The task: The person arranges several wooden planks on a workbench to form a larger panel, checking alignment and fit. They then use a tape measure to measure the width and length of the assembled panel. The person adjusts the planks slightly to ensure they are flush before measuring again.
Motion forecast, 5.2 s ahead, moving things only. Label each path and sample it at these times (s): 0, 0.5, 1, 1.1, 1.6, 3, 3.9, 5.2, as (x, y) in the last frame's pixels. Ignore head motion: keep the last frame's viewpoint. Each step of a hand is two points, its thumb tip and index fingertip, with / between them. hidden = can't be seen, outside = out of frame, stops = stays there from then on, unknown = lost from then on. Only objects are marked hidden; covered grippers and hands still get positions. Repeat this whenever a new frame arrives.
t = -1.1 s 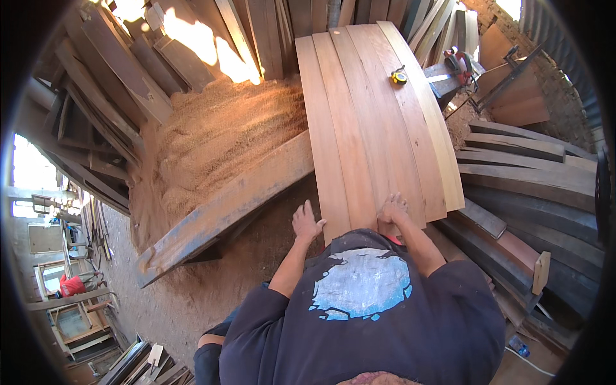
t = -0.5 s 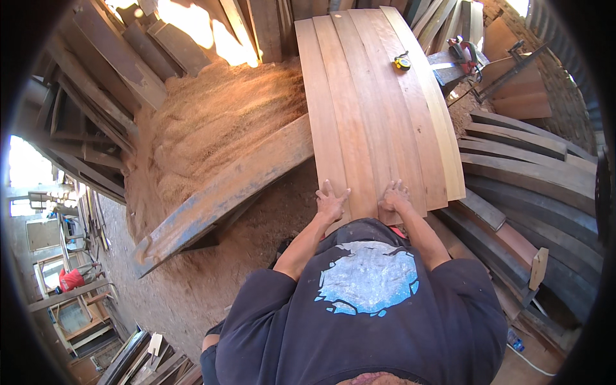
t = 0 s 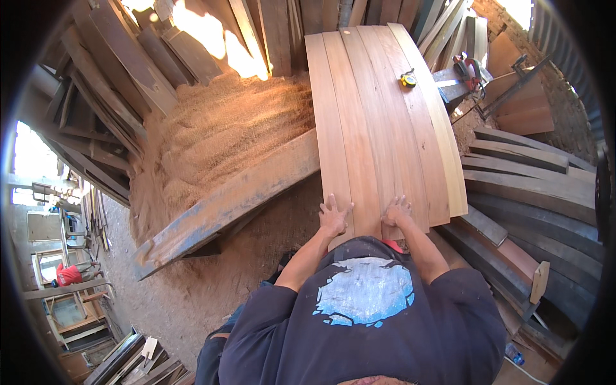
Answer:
right hand: (382, 218)/(397, 197) (382, 218)/(395, 197) (381, 216)/(395, 198) (380, 216)/(395, 197) (382, 217)/(395, 198) (376, 175)/(382, 176) outside outside

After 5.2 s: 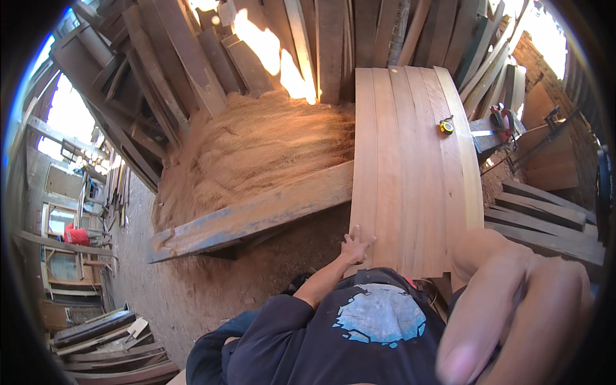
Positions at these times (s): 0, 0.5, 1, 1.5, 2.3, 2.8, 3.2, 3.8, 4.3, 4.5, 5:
left hand: (371, 256)/(384, 237) (362, 261)/(362, 236) (356, 262)/(339, 248) stops
right hand: outside (420, 220)/(432, 209) (414, 250)/(434, 242) stops

